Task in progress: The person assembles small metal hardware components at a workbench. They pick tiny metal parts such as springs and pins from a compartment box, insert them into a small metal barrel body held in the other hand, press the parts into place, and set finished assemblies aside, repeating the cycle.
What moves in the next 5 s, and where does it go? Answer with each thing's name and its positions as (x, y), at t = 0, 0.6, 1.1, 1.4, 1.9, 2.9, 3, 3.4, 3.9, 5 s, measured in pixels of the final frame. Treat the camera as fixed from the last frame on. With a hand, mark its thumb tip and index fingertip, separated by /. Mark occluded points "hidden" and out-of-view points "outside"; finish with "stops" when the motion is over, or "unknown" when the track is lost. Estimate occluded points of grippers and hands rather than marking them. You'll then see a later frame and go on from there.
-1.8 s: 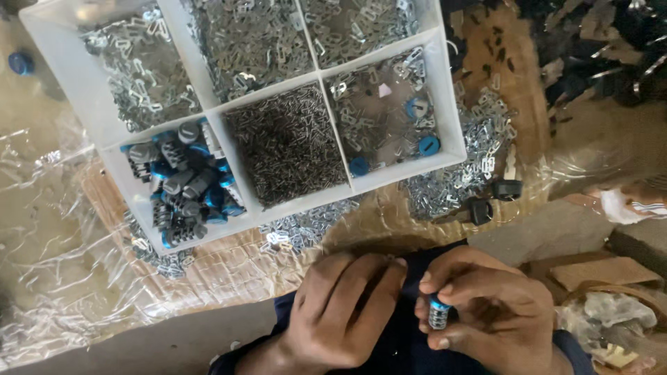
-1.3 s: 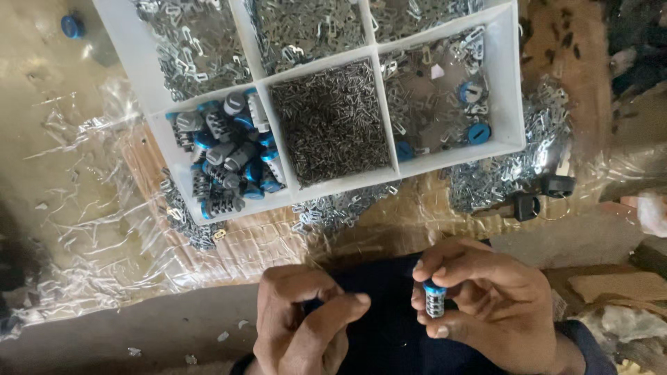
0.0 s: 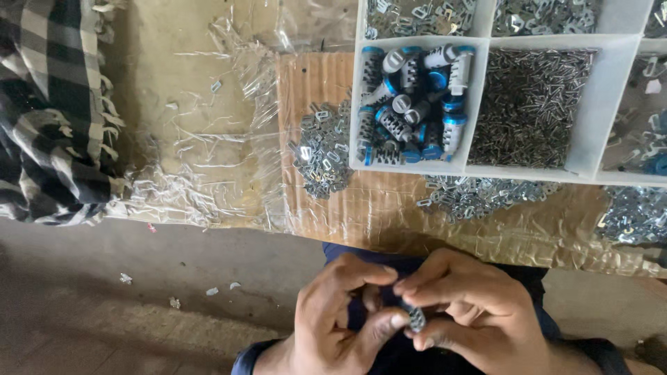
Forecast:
grey lock barrel with blue cap: (413, 316) (468, 335) (496, 309) (501, 312) (423, 355) (540, 326) (534, 321) (535, 335) (559, 332) (485, 330)
left hand: (400, 307)/(388, 265) (371, 249)/(345, 199) (351, 256)/(346, 257) (498, 328)/(497, 314) (416, 331)/(410, 307) (563, 343)/(562, 334) (543, 335)/(550, 329) (530, 324)/(541, 299) (527, 285)/(569, 253) (487, 344)/(499, 321)
right hand: (426, 342)/(417, 302) (467, 345)/(469, 302) (493, 332)/(508, 284) (493, 331)/(501, 295) (425, 354)/(418, 324) (523, 341)/(534, 303) (518, 341)/(531, 303) (518, 354)/(526, 317) (557, 353)/(572, 310) (479, 350)/(481, 323)

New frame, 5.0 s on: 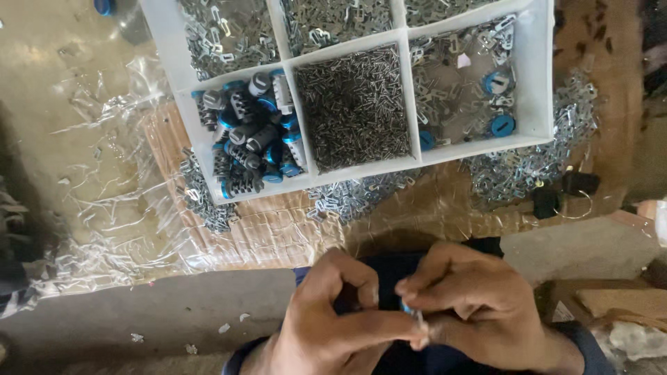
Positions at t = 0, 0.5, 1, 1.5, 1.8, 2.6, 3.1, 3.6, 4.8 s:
grey lock barrel with blue cap: (414, 314) (457, 306) (442, 302) (433, 286) (415, 292) (430, 299) (426, 294) (420, 293) (652, 216)
pair of black-headed keys on a ring: (564, 194) (564, 194) (564, 194) (564, 194) (564, 194) (564, 194) (564, 194) (564, 194) (575, 204)
left hand: (409, 328)/(410, 305) (380, 250)/(375, 216) (394, 272)/(401, 251) (418, 296)/(419, 296) (397, 302)/(399, 301) (370, 256)/(369, 236) (366, 268)/(367, 259) (418, 304)/(415, 296) (541, 234)/(545, 221)
right hand: (423, 332)/(416, 307) (450, 325)/(456, 279) (445, 316)/(451, 274) (434, 304)/(435, 263) (424, 307)/(421, 271) (434, 322)/(431, 276) (429, 316)/(427, 265) (431, 309)/(423, 273) (627, 228)/(633, 208)

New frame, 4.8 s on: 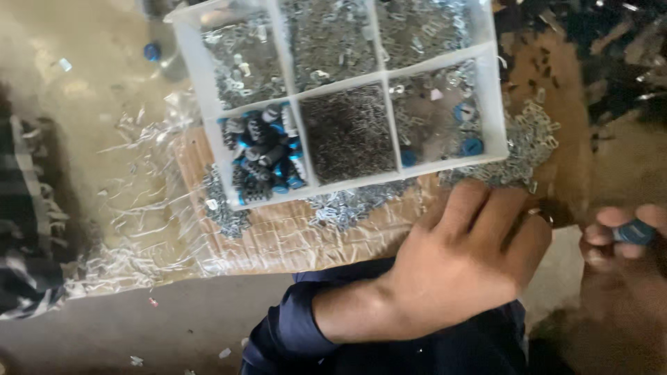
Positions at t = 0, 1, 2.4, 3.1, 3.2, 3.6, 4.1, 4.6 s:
grey lock barrel with blue cap: (633, 233) (399, 322) hidden hidden hidden hidden hidden hidden
grey lock barrel with blue cap: hidden hidden hidden hidden (359, 118) (407, 66) (392, 98) (400, 104)
left hand: (513, 242)/(514, 230) (365, 360)/(372, 344) (284, 162)/(274, 138) (266, 174)/(264, 132) (329, 199)/(340, 168) (335, 137)/(329, 134) (355, 137)/(353, 112) (354, 127)/(347, 110)
right hand: (611, 245)/(615, 226) (418, 312)/(418, 286) unknown

